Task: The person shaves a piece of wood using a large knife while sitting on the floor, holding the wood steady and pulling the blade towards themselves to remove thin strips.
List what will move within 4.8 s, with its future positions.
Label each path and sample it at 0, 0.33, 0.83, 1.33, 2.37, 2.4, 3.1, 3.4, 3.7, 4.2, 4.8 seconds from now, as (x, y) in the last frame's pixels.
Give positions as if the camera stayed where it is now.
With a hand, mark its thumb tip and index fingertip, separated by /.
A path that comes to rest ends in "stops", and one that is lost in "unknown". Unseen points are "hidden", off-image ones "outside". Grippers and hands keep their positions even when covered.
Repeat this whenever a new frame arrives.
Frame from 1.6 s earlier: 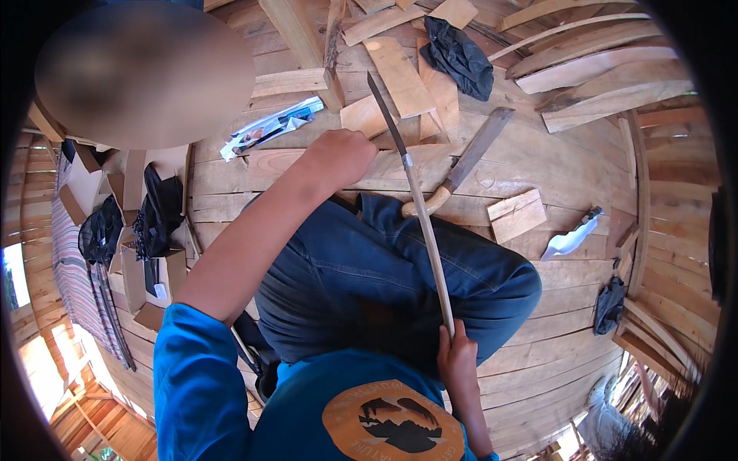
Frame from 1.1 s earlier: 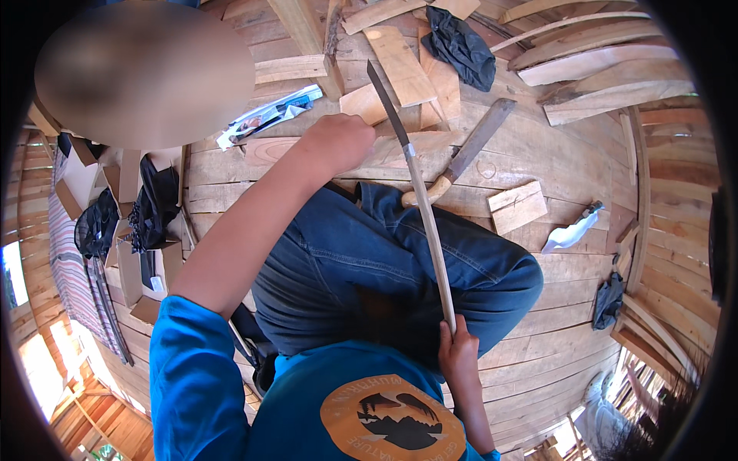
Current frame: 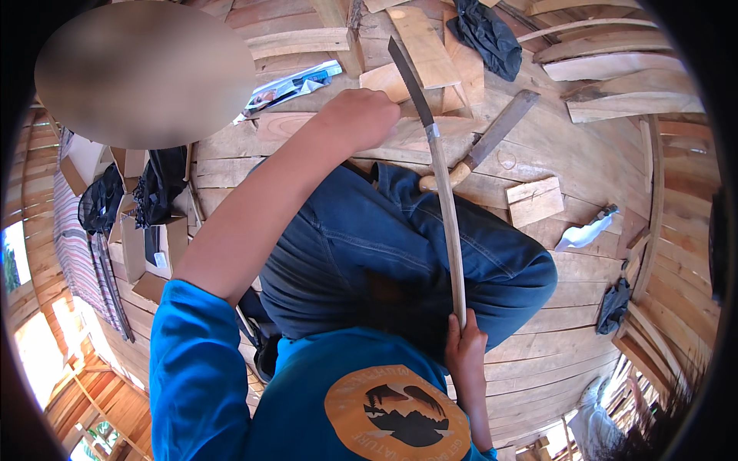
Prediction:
flat wooden plank: (390, 135) (386, 136) (384, 137) (385, 138) (379, 139) (383, 137) (376, 144) stops
long wooden-handled saw: (442, 173) (443, 169) (460, 166) (453, 184) (450, 182) (452, 184) (457, 192) (452, 175) (463, 205) (456, 192) (462, 192)
left hand: (389, 129)/(382, 122) (388, 128)/(381, 121) (388, 124)/(381, 116) (387, 125)/(384, 114) (388, 124)/(382, 111) (388, 124)/(382, 112) (393, 129)/(388, 114) (393, 127)/(387, 112) (392, 124)/(386, 108) (392, 122)/(388, 108) (397, 122)/(396, 106)
right hand: (451, 317)/(453, 316) (452, 311)/(455, 311) (457, 311)/(458, 314) (458, 327)/(461, 329) (454, 325)/(454, 329) (455, 326)/(455, 331) (455, 338)/(454, 342) (451, 319)/(449, 324) (452, 351)/(452, 354) (444, 335)/(443, 339) (449, 339)/(447, 342)

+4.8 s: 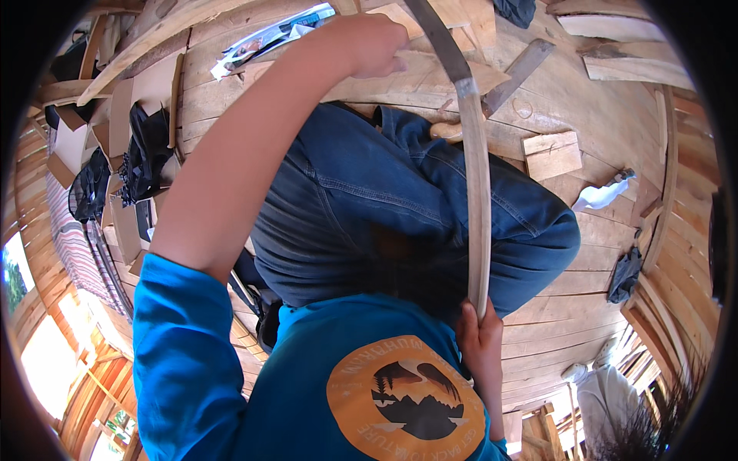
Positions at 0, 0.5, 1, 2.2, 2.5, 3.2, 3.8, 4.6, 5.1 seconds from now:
flat wooden plank: (378, 85) (372, 81) (374, 87) (377, 84) (381, 91) (388, 93) (383, 93) (386, 100) (384, 94)
long wooden-handled saw: (475, 138) (479, 151) (486, 155) (484, 162) (486, 156) (474, 130) (532, 127) (488, 127) (537, 139)
left hand: (399, 60)/(396, 45) (384, 60)/(372, 46) (392, 70)/(383, 59) (390, 53)/(376, 42) (411, 74)/(403, 57) (412, 76)/(407, 61) (413, 74)/(407, 58) (417, 85)/(414, 67) (414, 77)/(410, 63)
right hand: (465, 303)/(463, 306) (468, 314)/(465, 317) (474, 326)/(469, 331) (472, 319)/(470, 323) (478, 316)/(475, 319) (480, 291)/(479, 295) (504, 299)/(495, 305) (497, 284)/(496, 291) (511, 318)/(505, 321)

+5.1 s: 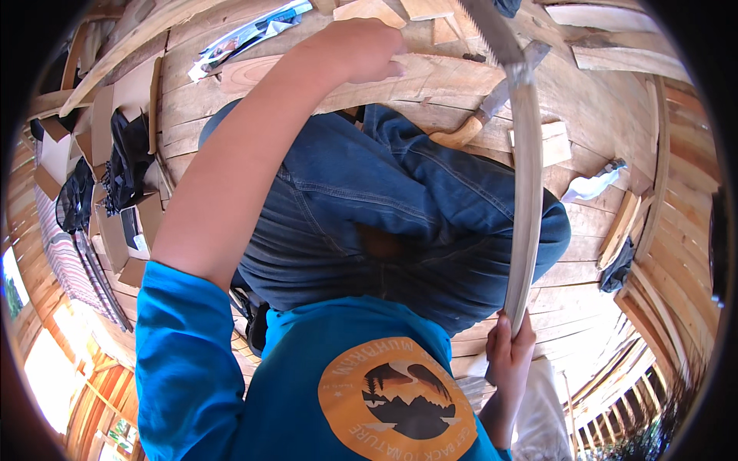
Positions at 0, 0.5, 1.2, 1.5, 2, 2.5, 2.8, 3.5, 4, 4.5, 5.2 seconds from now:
long wooden-handled saw: (527, 133) (476, 141) (483, 148) (508, 154) (488, 132) (484, 134) (478, 124) (476, 115) (489, 160) (502, 162) (489, 146)
right hand: (501, 316)/(495, 319) (472, 304)/(470, 309) (476, 309)/(474, 313) (488, 323)/(485, 326) (490, 300)/(487, 307) (484, 306)/(481, 311) (478, 288)/(476, 296) (480, 276)/(478, 284) (479, 334)/(476, 337) (488, 337)/(485, 339) (484, 314)/(482, 318)

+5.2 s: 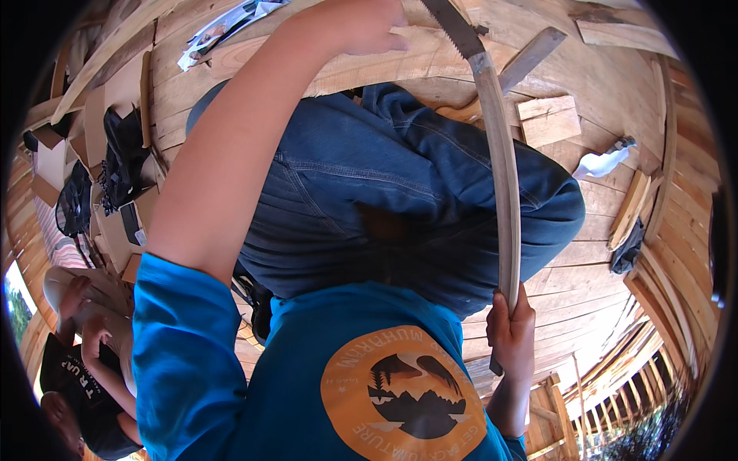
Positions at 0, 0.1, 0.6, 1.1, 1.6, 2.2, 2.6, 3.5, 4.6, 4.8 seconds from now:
flat wooden plank: (364, 66) (365, 66) (364, 67) (367, 66) (361, 67) (368, 66) (366, 74) (376, 77) (387, 55) (378, 57)
long wooden-handled saw: (497, 119) (489, 104) (483, 96) (487, 102) (492, 107) (494, 100) (500, 106) (492, 116) (453, 111) (452, 99)
left hand: (394, 46)/(382, 34) (394, 45)/(381, 33) (394, 46)/(385, 33) (397, 48)/(386, 37) (395, 47)/(384, 35) (408, 53)/(400, 34) (416, 53)/(417, 35) (405, 60)/(402, 46) (373, 66)/(360, 47) (369, 64)/(359, 45)
right hand: (496, 296)/(494, 300) (499, 280)/(495, 283) (494, 268)/(493, 269) (496, 279)/(495, 281) (498, 283)/(496, 288) (503, 270)/(499, 274) (515, 286)/(511, 293) (492, 295)/(490, 297) (468, 293)/(468, 292) (461, 279)/(462, 278)

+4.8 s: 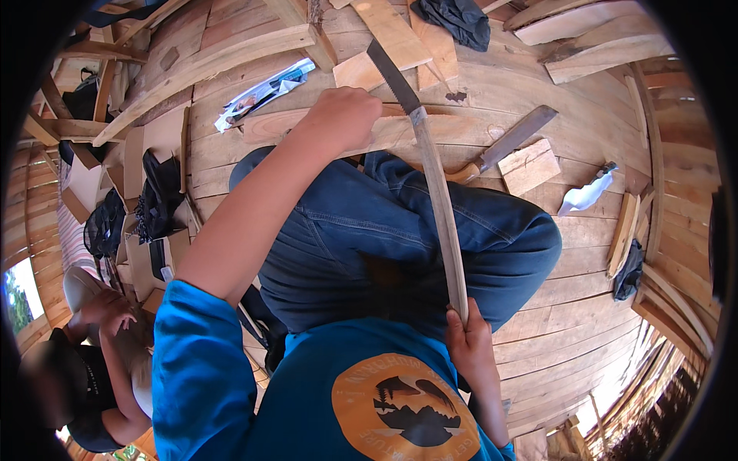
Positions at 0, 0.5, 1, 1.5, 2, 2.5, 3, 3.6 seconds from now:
flat wooden plank: (374, 131) (373, 135) (365, 140) (360, 141) (358, 147) (376, 137) (373, 137) (370, 148)
long wooden-handled saw: (432, 161) (462, 147) (437, 174) (446, 180) (450, 186) (436, 188) (455, 212) (439, 193)
left hand: (367, 138)/(359, 122) (366, 138)/(359, 119) (367, 135)/(360, 112) (365, 131)/(363, 112) (376, 138)/(373, 113) (368, 143)/(368, 126) stops
right hand: (450, 312)/(452, 312) (466, 310)/(462, 312) (454, 339)/(457, 333) (458, 351)/(460, 347) (460, 354)/(463, 352) (441, 263)/(458, 265) (444, 229)/(447, 232) (430, 204)/(438, 194)

